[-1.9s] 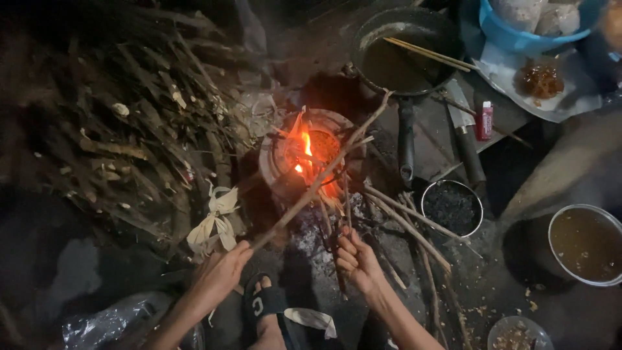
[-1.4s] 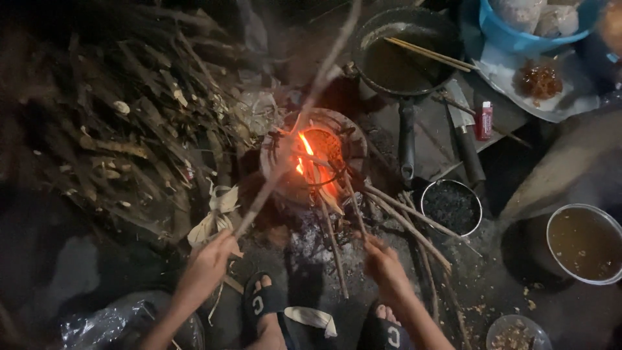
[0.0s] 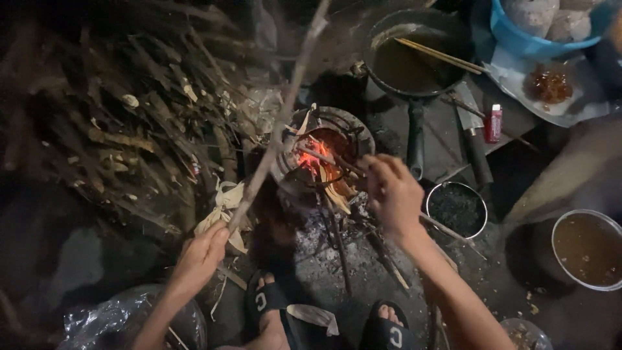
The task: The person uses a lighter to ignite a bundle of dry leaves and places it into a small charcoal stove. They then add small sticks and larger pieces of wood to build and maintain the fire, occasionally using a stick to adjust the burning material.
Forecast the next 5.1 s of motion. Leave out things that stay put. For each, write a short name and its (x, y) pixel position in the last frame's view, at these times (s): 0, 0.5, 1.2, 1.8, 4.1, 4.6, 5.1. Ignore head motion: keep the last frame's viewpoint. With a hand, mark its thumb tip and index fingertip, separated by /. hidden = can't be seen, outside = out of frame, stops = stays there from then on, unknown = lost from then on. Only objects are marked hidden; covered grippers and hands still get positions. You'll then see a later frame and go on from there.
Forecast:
long forked branch: (277, 134) (343, 154) (297, 200) (293, 192) (291, 287) (294, 286) (282, 253)
short thin stick: (332, 160) (322, 197) stops
left hand: (225, 232)/(225, 248) (237, 251)/(229, 272) (151, 267)/(153, 246) (157, 252)/(141, 252) unknown
right hand: (372, 170)/(364, 158) (455, 170)/(464, 129) (477, 180)/(510, 175) (441, 185)/(477, 174) (361, 277)/(385, 280) (365, 279)/(392, 283) (381, 275)/(391, 269)

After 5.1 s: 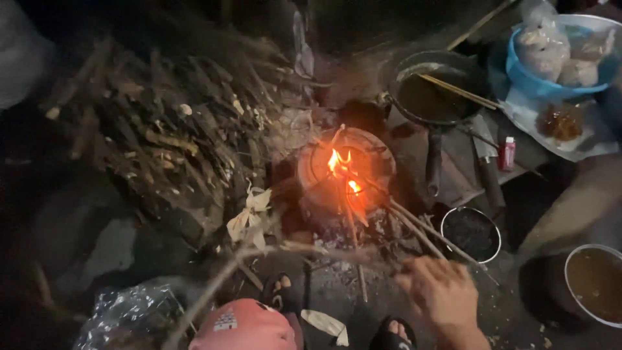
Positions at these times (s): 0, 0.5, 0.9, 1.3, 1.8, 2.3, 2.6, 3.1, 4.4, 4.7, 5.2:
long forked branch: (306, 251) (310, 179) (259, 224) (229, 234) (246, 276) (205, 220) (219, 232) (361, 183) (440, 264) (416, 233) (435, 256)
thick broken branch piece: hidden (224, 173) (205, 243) (183, 249) (183, 249) (183, 249) hidden hidden hidden hidden hidden
right hand: (396, 278)/(405, 274) (374, 258)/(369, 261) (345, 272)/(336, 272) (321, 286)/(317, 292) (329, 262)/(353, 259) (267, 284)/(281, 308) (281, 314)/(281, 308) (378, 240)/(369, 225) (507, 295)/(501, 283) (473, 261)/(469, 251) (494, 285)/(487, 271)

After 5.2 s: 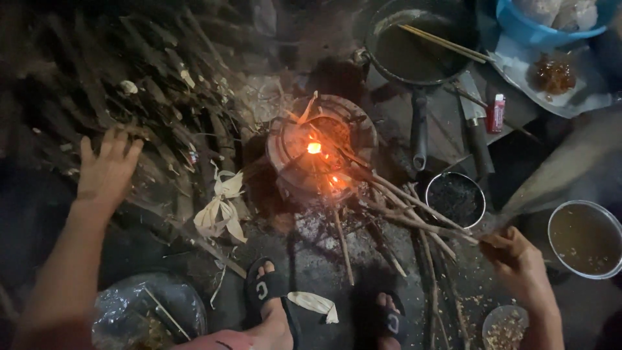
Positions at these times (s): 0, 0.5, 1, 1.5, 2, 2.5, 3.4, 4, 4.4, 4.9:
long forked branch: (423, 225) (401, 207) (392, 208) (387, 205) (384, 206) (387, 207) (384, 201) (401, 218) (384, 198) (385, 196)
right hand: (482, 250)/(475, 236) (456, 234)/(446, 217) (434, 228)/(431, 214) (427, 231)/(429, 220) (427, 233)/(428, 223) (423, 228)/(423, 218) (422, 225)/(424, 211) (462, 246)/(452, 225) (434, 224)/(429, 208) (418, 218)/(424, 205)

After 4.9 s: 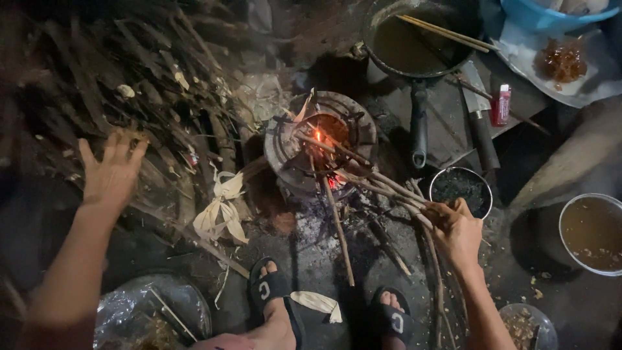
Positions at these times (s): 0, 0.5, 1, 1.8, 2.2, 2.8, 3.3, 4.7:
long forked branch: (387, 193) (390, 199) (387, 193) (376, 192) (360, 181) (346, 166) (346, 166) (357, 173)
red lighter: (502, 104) (502, 104) (502, 104) (502, 104) (502, 104) (502, 104) (502, 104) (524, 103)
left hand: (120, 184)/(144, 140) (126, 179)/(144, 141) (125, 181)/(145, 141) (124, 179)/(145, 141) (124, 177)/(145, 140) (125, 180)/(146, 141) (124, 184)/(149, 142) (226, 191)/(219, 198)
right hand: (421, 216)/(428, 202) (435, 223)/(435, 210) (421, 215)/(426, 204) (415, 214)/(416, 203) (395, 199)/(396, 191) (379, 187)/(389, 178) (381, 191)/(393, 181) (520, 107)/(525, 99)

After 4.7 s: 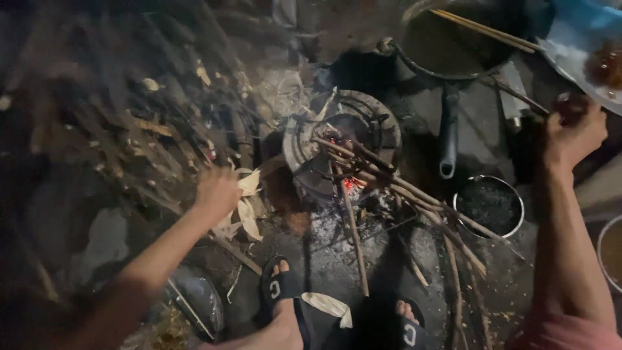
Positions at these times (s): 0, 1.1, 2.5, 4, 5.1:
red lighter: (568, 109) (316, 216) hidden hidden hidden
bundle of dry corn husks: (241, 204) (238, 214) (176, 176) (252, 207) (280, 203)
left hand: (242, 188)/(235, 195) (249, 213)/(244, 185) (232, 211)/(226, 188) (254, 206)/(254, 201) (277, 196)/(279, 192)
right hand: (563, 112)/(569, 104) (295, 229)/(300, 189) (284, 237)/(286, 233) (415, 205)/(421, 193) (416, 195)/(431, 188)

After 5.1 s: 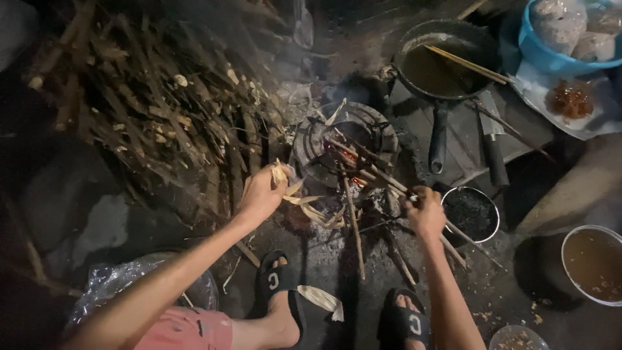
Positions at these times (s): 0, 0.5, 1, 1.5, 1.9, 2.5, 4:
red lighter: hidden hidden (301, 171) (317, 187) (328, 199) (322, 202) (335, 208)
torn corn husk strip: hidden (331, 219) (323, 193) (375, 195) (385, 183) (354, 190) (377, 196)
left hand: (289, 182)/(290, 180) (341, 219)/(338, 216) (317, 173)/(313, 173) (343, 187)/(346, 188) (333, 205)/(323, 179) (346, 202)/(340, 195) (335, 194)/(339, 213)
right hand: (406, 201)/(419, 196) (342, 204)/(348, 190) (342, 219)/(339, 220) (375, 192)/(373, 183) (374, 201)/(364, 214) (379, 206)/(382, 198) (411, 208)/(408, 202)

